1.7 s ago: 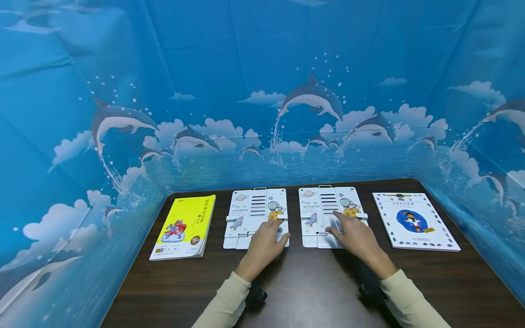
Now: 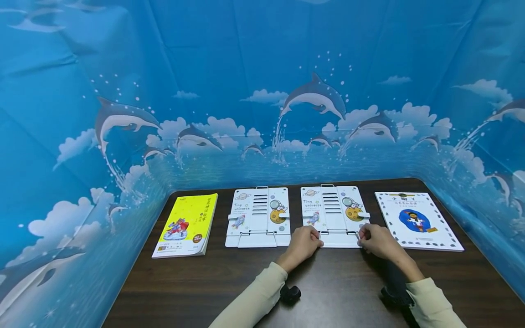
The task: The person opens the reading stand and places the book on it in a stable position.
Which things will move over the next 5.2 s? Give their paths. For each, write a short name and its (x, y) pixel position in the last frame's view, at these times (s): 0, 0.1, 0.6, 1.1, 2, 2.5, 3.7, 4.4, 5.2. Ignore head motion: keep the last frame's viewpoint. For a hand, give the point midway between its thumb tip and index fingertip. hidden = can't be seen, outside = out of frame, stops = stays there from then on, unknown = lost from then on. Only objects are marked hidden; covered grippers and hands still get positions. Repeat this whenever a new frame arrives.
white reading stand with space cartoon: (335, 215) (335, 215) (334, 215) (334, 215) (334, 215) (335, 215) (338, 207) (334, 209) (309, 218)
left hand: (315, 242) (315, 242) (315, 241) (316, 241) (300, 210) (298, 210) (301, 198) (299, 189) (296, 181)
right hand: (355, 242) (355, 242) (354, 242) (353, 240) (360, 209) (359, 210) (364, 199) (361, 215) (309, 239)

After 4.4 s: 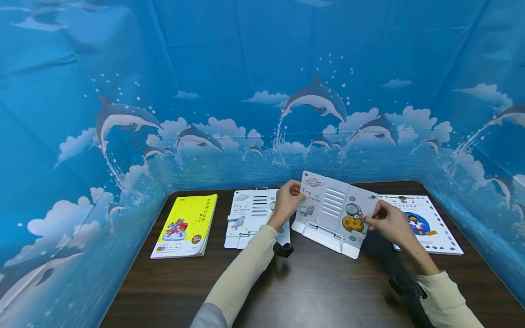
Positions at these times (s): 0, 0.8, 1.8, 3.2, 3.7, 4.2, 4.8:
white reading stand with space cartoon: (334, 211) (309, 219) (310, 222) (328, 207) (331, 203) stops
left hand: (299, 190) (296, 183) (301, 232) (299, 213) (297, 195) stops
right hand: (361, 217) (309, 241) (319, 210) (339, 173) (355, 179) (363, 181) (333, 258)

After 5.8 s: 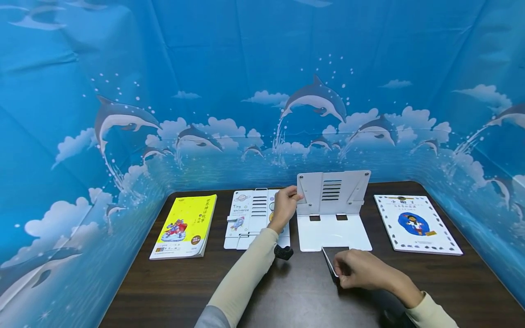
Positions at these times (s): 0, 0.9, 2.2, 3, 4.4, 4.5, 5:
left hand: (297, 192) (298, 193) (299, 207) (300, 209) (317, 229) (321, 231) (342, 237)
right hand: (336, 278) (337, 226) (338, 232) (353, 220) (344, 177) (340, 175) (316, 176)

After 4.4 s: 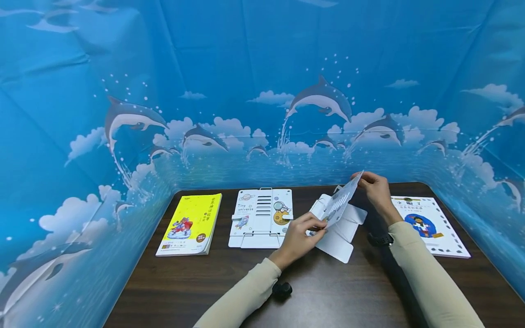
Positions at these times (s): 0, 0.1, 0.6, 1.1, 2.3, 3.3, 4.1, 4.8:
white reading stand with space cartoon: (340, 210) (338, 210) (337, 207) (336, 208) (335, 214) (339, 212) (338, 200) (338, 199)
left hand: (321, 228) (325, 231) (346, 237) (335, 224) (316, 182) (307, 187) (303, 192) (315, 199)
right hand: (349, 177) (345, 175) (321, 176) (333, 174) (346, 228) (366, 217) (365, 187) (409, 209)

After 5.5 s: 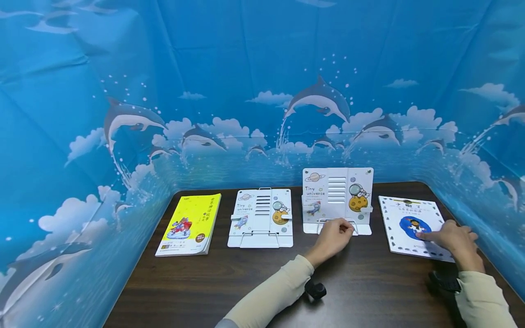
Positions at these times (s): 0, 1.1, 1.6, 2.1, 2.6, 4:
white book with blue circle on cover: (416, 227) (402, 247) (404, 245) (405, 238) (389, 218) (343, 177)
left hand: (347, 230) (365, 243) (371, 245) (369, 239) (356, 217) (312, 182)

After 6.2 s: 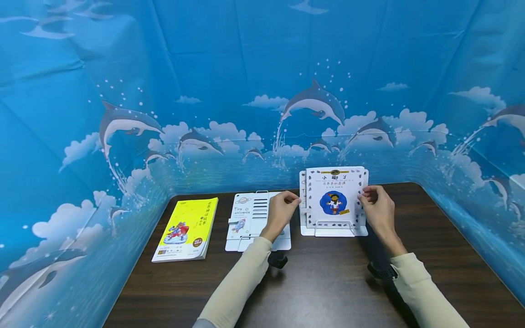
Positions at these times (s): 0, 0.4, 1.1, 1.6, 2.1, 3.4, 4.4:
left hand: (294, 199) (277, 204) (239, 227) (235, 241) (234, 246) (234, 247) (224, 217)
right hand: (356, 193) (330, 208) (281, 238) (271, 245) (270, 247) (270, 249) (277, 217)

